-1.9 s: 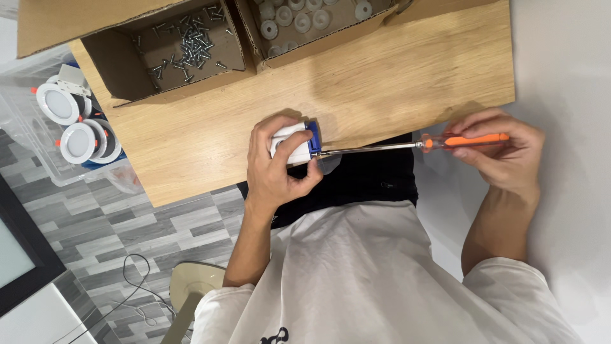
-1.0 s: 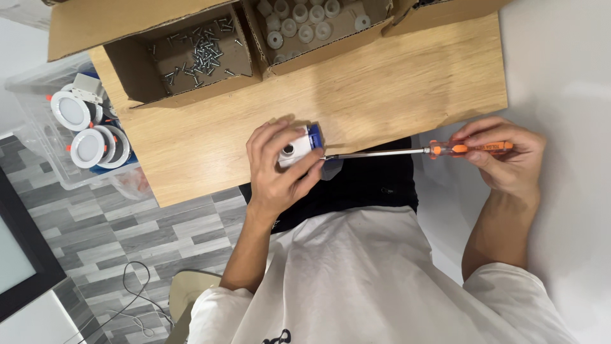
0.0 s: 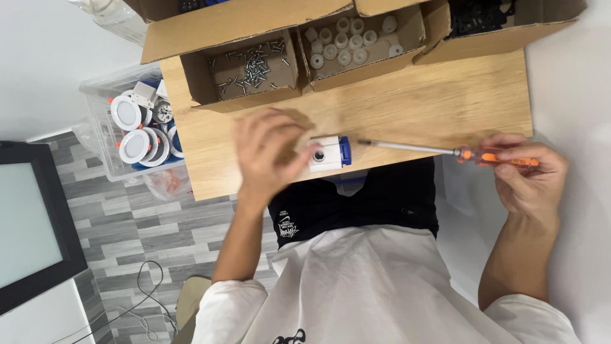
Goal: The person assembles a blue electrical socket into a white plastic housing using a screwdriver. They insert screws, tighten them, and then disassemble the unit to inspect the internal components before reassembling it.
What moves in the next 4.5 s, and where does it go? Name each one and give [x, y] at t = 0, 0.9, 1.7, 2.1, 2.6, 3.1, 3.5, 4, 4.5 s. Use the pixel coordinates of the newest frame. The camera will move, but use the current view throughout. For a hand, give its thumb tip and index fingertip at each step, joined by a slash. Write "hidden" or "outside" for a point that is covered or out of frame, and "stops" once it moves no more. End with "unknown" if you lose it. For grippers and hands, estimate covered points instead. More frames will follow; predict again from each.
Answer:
orange-handled screwdriver: [458, 153] [452, 151] [441, 158] [439, 159] stops
left hand: [319, 142]/[303, 126] [340, 161]/[335, 146] [350, 166]/[343, 144] stops
right hand: [499, 166]/[503, 158] [503, 153]/[502, 145] [491, 156]/[490, 149] [483, 154]/[472, 151] [468, 171]/[477, 162] [471, 162]/[470, 153] [473, 157]/[463, 150] [464, 169]/[467, 147] [464, 168]/[472, 155]

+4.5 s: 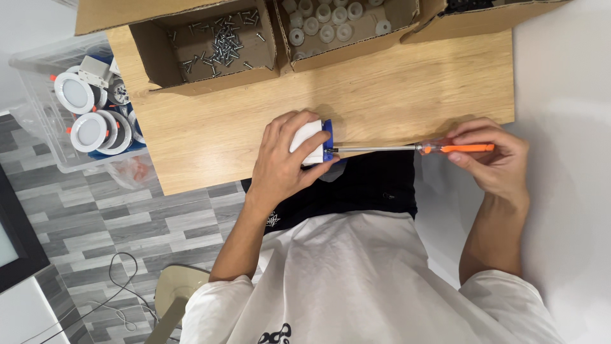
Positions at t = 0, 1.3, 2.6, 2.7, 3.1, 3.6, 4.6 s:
orange-handled screwdriver: [421, 148] [423, 148] [425, 148] [424, 146] [424, 147] [424, 148] [434, 152]
left hand: [338, 154]/[326, 133] [337, 153]/[327, 133] [324, 149]/[326, 134] [323, 149]/[325, 134] [323, 149]/[325, 134] [323, 149]/[325, 135] [333, 156]/[331, 155]
right hand: [448, 155]/[456, 142] [447, 160]/[459, 146] [453, 154]/[462, 145] [451, 155]/[460, 139] [457, 149]/[457, 137] [460, 147]/[459, 141] [479, 147]/[471, 141]

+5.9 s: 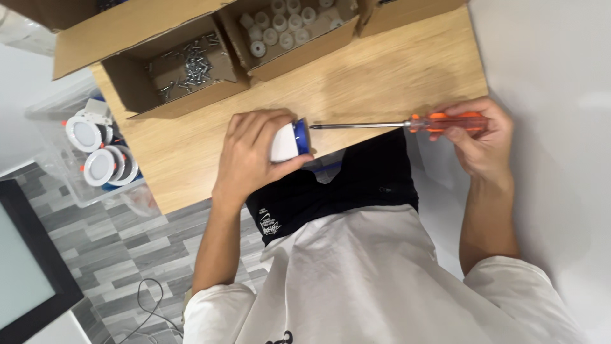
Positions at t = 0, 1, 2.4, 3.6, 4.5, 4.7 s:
orange-handled screwdriver: [409, 123] [398, 138] [392, 135] stops
white housing with blue socket: [289, 140] [280, 147] stops
left hand: [316, 157]/[292, 119] [308, 155]/[288, 145] [304, 157]/[294, 143] stops
right hand: [448, 127]/[452, 113] [439, 136]/[439, 123] [419, 144]/[424, 132] [422, 132]/[422, 123] [421, 139]/[423, 119] [423, 118]/[415, 115]

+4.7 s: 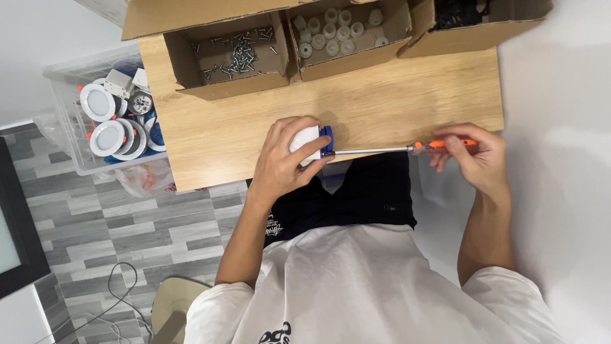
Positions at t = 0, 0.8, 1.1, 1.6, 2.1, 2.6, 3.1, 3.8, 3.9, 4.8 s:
orange-handled screwdriver: [411, 148] [415, 151] [415, 148] [416, 148] [416, 148] [415, 148] [415, 147] [420, 147] [420, 146] [436, 148]
left hand: [333, 154]/[327, 140] [332, 155]/[327, 140] [333, 154]/[327, 140] [333, 155]/[327, 140] [334, 154]/[327, 140] [324, 152]/[326, 139] [323, 152]/[326, 139] [323, 151]/[325, 141] [323, 151]/[325, 141] [321, 147]/[317, 148]
right hand: [446, 139]/[438, 135] [445, 151]/[448, 142] [444, 151]/[443, 134] [441, 155]/[450, 141] [446, 148]/[448, 141] [449, 140]/[444, 136] [451, 135]/[441, 134] [449, 159]/[459, 150] [448, 158]/[458, 146] [467, 154]/[475, 144]

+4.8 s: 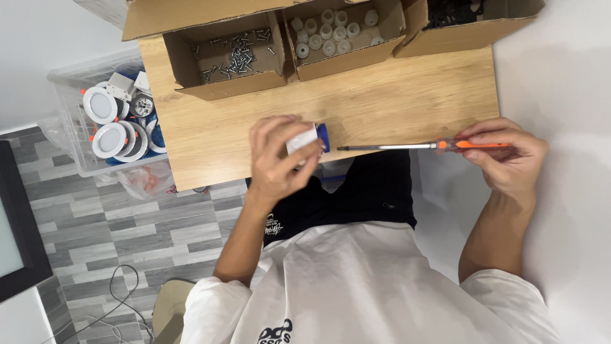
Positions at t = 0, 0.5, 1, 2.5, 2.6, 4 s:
orange-handled screwdriver: [434, 145] [431, 135] [427, 132] [414, 146] stops
left hand: [320, 144]/[316, 145] [242, 61]/[230, 61] [334, 151]/[317, 123] [329, 155]/[332, 139] stops
right hand: [465, 151]/[474, 141] [464, 145]/[469, 134] [461, 145]/[468, 132] [452, 143]/[449, 137] [454, 141]/[445, 138] [441, 154]/[447, 134]

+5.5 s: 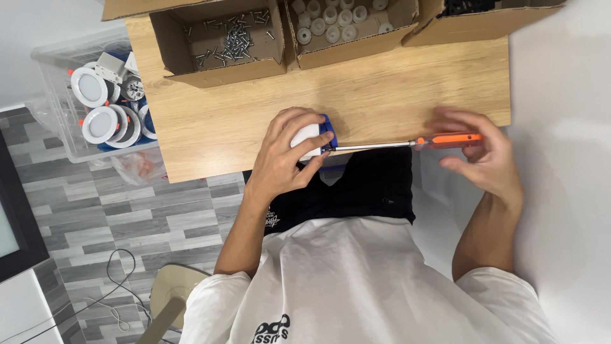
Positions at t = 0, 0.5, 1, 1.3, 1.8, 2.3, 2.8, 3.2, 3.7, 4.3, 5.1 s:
orange-handled screwdriver: [413, 143] [415, 145] [415, 147] [416, 145] [416, 145] [417, 145] [415, 145] [417, 142] [428, 144] [430, 109] [396, 93]
small silver screw: hidden hidden hidden hidden [324, 150] [324, 149] [324, 150] [326, 149] [328, 151] [245, 48] hidden
left hand: [328, 148]/[331, 137] [328, 148]/[330, 138] [327, 148]/[330, 137] [327, 147]/[331, 137] [328, 147]/[330, 137] [328, 147]/[330, 136] [323, 148]/[330, 136] [321, 147]/[329, 136] [329, 147]/[326, 139] [249, 54]/[236, 56] [329, 148]/[333, 113]
right hand: [447, 153]/[447, 120] [444, 152]/[454, 134] [449, 142]/[448, 132] [444, 155]/[450, 135] [447, 148]/[452, 139] [449, 137]/[449, 127] [454, 132]/[445, 129] [446, 150]/[456, 134] [463, 141]/[463, 137] [467, 110]/[466, 107] [410, 103]/[420, 99]

